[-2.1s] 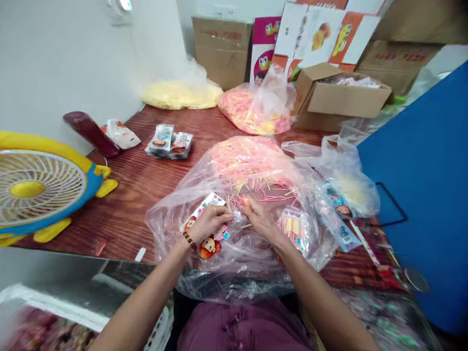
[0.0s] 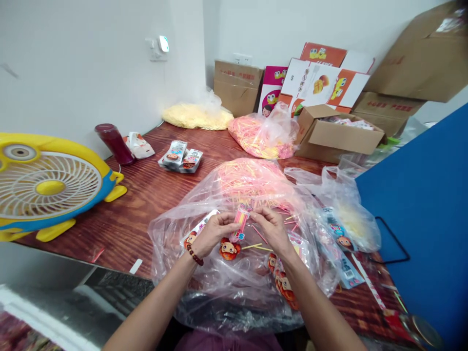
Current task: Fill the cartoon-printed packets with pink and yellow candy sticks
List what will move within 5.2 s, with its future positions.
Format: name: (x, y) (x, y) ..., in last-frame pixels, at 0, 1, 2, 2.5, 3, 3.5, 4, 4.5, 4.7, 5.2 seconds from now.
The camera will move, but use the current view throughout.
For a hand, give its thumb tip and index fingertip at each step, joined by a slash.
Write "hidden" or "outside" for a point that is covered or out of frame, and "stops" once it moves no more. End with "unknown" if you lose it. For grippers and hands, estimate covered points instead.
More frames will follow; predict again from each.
cartoon-printed packet: (235, 237) (252, 249) (294, 265) hidden hidden hidden hidden hidden hidden hidden
bunch of pink and yellow candy sticks: (240, 220) (258, 234) (298, 251) hidden hidden hidden hidden hidden hidden hidden
stack of filled candy packets: (291, 267) (291, 267) (302, 267) (296, 263) (296, 268) (300, 260) (297, 257) (294, 257) (291, 254) (254, 241)
left hand: (243, 226)/(243, 222) (265, 242)/(262, 239) (292, 260)/(290, 235) unknown
right hand: (251, 213)/(251, 219) (271, 233)/(270, 235) unknown

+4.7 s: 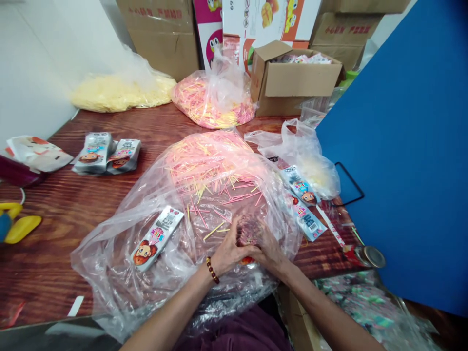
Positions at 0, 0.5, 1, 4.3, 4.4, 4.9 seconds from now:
stack of filled candy packets: (249, 236) (185, 249) outside hidden hidden hidden
left hand: (261, 248)/(249, 212) (160, 238)/(196, 229) outside/(79, 328) outside (87, 297)/(102, 279) (159, 216)/(154, 195)
right hand: (246, 247)/(249, 225) (212, 232)/(199, 218) (105, 326)/(72, 343) (42, 348)/(37, 334) (122, 281)/(112, 281) (214, 176)/(211, 171)

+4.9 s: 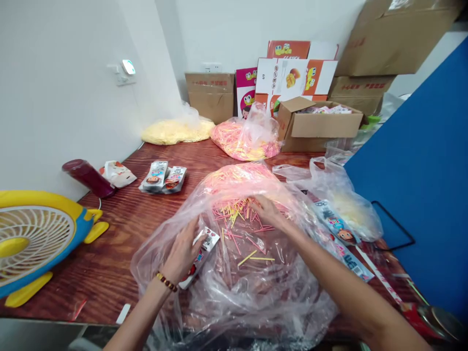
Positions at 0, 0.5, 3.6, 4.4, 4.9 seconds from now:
stack of empty cartoon-printed packets: (199, 255) (199, 255) (187, 291) (190, 251) (175, 235)
large clear bag of pink and yellow candy sticks: (238, 234) (246, 229) (242, 236) (241, 231) (238, 238)
left hand: (205, 234)/(201, 215) (215, 207)/(207, 191) (197, 278)/(186, 269) (197, 240)/(190, 235) (188, 232)/(182, 220)
right hand: (251, 203)/(247, 198) (268, 214)/(263, 212) (278, 196)/(279, 192) (278, 198)/(276, 199) (284, 207)/(283, 210)

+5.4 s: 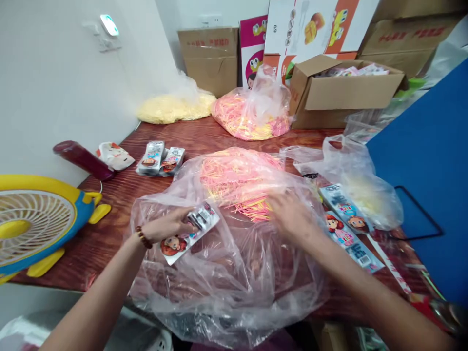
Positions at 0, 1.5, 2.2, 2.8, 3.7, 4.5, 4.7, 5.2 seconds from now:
cartoon-printed packet: hidden hidden hidden hidden hidden (227, 262) (232, 285) (240, 286)
left hand: (199, 233)/(207, 218) (200, 226)/(198, 218) (251, 229)/(252, 225) (252, 191)/(249, 177) (190, 216)/(188, 217) (242, 241)/(238, 248) (252, 255)/(246, 268) (253, 259)/(247, 275)
right hand: (269, 219)/(265, 211) (272, 232)/(266, 232) (281, 222)/(278, 223) (288, 209)/(280, 197) (288, 220)/(282, 216) (251, 231)/(256, 239) (260, 250)/(271, 261) (284, 219)/(283, 217)

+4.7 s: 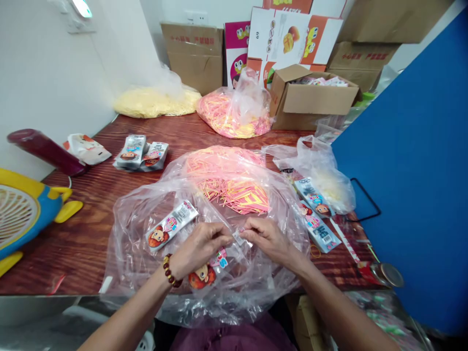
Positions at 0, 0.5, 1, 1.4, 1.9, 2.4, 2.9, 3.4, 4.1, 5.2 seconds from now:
left hand: (233, 237)/(227, 248) (234, 241)/(228, 256) (230, 243)/(227, 258) (230, 245)/(227, 259) (229, 245)/(226, 259) (227, 244)/(224, 258) stops
right hand: (240, 232)/(250, 241) (264, 209)/(264, 207) (261, 211)/(255, 203) (257, 210)/(254, 206) (253, 199)/(254, 204) (234, 205)/(238, 206) (238, 208)/(237, 211) (253, 197)/(252, 200) (241, 212)/(239, 212) (242, 217)/(241, 216)

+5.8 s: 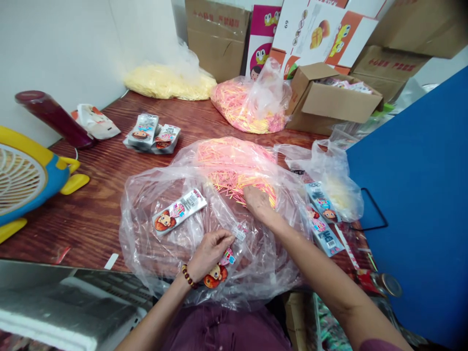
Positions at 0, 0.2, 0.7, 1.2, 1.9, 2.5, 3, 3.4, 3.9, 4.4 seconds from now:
cartoon-printed packet: (224, 259) (225, 260) (223, 261) (217, 249) (216, 248) (224, 235) (224, 237) (225, 236) (232, 223) (228, 223)
bunch of pink and yellow candy sticks: hidden hidden (237, 201) (244, 201) (242, 201) (262, 191) (259, 194) (257, 198) (244, 203) (233, 209)
left hand: (234, 238)/(232, 249) (234, 237)/(232, 249) (232, 236)/(230, 247) (224, 228)/(225, 232) (224, 229)/(224, 232) (231, 216)/(233, 222) (234, 217)/(235, 224) (234, 215)/(236, 220) (238, 208)/(238, 208) (226, 206)/(232, 209)
right hand: (247, 197)/(244, 196) (248, 194)/(245, 193) (232, 204)/(231, 201) (242, 194)/(239, 193) (236, 198)/(238, 203) (263, 179)/(259, 179) (261, 181)/(257, 182) (254, 190)/(247, 190) (252, 188)/(239, 184) (245, 186)/(233, 185)

